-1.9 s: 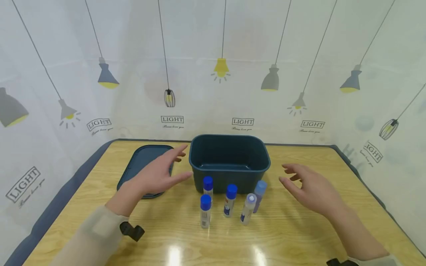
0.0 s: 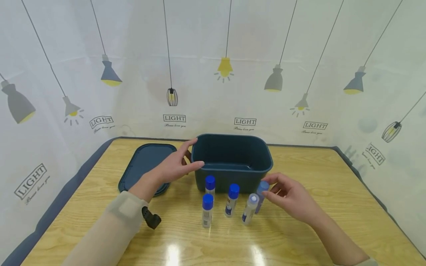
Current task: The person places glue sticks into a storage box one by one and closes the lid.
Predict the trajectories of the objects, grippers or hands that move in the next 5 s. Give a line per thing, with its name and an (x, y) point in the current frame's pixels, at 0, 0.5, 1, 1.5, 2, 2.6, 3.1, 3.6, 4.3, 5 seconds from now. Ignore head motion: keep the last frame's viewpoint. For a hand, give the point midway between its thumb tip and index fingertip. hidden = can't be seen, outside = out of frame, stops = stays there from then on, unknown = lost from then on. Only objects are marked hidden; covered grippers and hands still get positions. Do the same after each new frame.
light blue glue stick: (262, 195) (274, 185) (274, 150) (246, 147) (228, 149) (221, 153) (216, 154) stops
right hand: (261, 186) (276, 173) (278, 139) (246, 136) (229, 140) (222, 143) (217, 145) (214, 146) (214, 145) (219, 129)

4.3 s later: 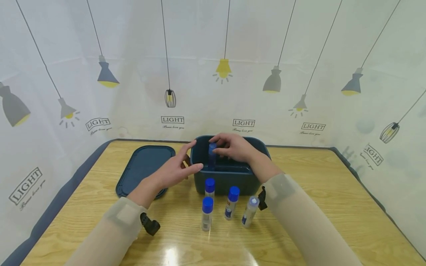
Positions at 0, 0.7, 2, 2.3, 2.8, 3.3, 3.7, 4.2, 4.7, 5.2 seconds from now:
clear-capped glue stick: (250, 211) (250, 211) (250, 211) (250, 211) (250, 211) (251, 212) (257, 206) (266, 181) (259, 148) (236, 148)
right hand: (212, 146) (218, 130) (253, 192) (252, 200) (251, 201) (252, 201) (258, 196) (266, 169) (261, 138) (237, 137)

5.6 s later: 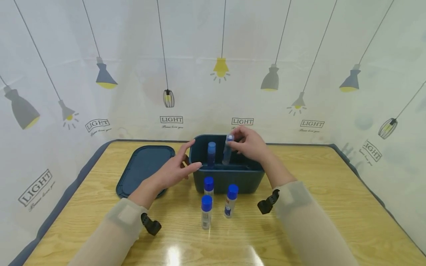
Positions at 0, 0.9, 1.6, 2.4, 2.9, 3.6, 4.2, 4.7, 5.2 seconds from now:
right hand: (228, 139) (228, 149) (227, 149) (226, 146) (228, 141) (240, 143) (236, 185) (232, 189) (232, 189)

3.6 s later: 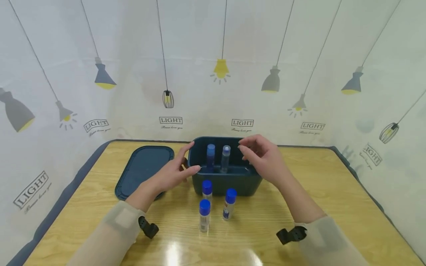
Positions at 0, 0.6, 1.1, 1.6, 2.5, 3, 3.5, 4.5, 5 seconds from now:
blue-capped glue stick: (229, 205) (229, 205) (229, 204) (229, 204) (248, 180) (256, 146) (244, 150) (241, 158) (242, 158)
right hand: (240, 146) (235, 189) (230, 193) (230, 193) (251, 166) (259, 133) (245, 138) (242, 148) (243, 147)

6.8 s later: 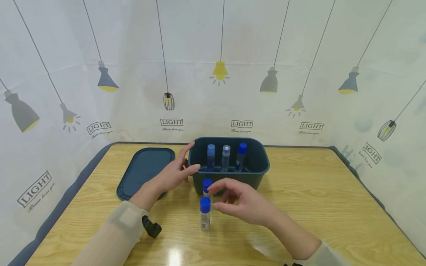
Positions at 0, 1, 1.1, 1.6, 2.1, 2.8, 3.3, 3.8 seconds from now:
blue-capped glue stick: (205, 214) (205, 214) (206, 213) (219, 196) (230, 154) (214, 156) (212, 163) (212, 162)
right hand: (212, 195) (206, 202) (207, 201) (220, 183) (232, 143) (215, 148) (212, 158) (212, 157)

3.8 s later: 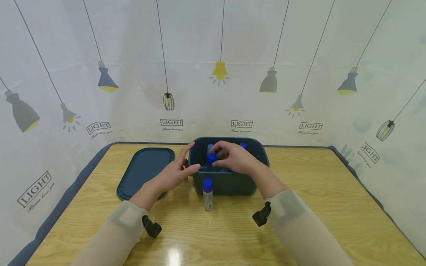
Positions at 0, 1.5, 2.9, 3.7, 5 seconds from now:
blue-capped glue stick: (208, 194) (208, 194) (232, 171) (236, 151) (228, 162)
right hand: (212, 157) (210, 185) (235, 159) (238, 141) (228, 158)

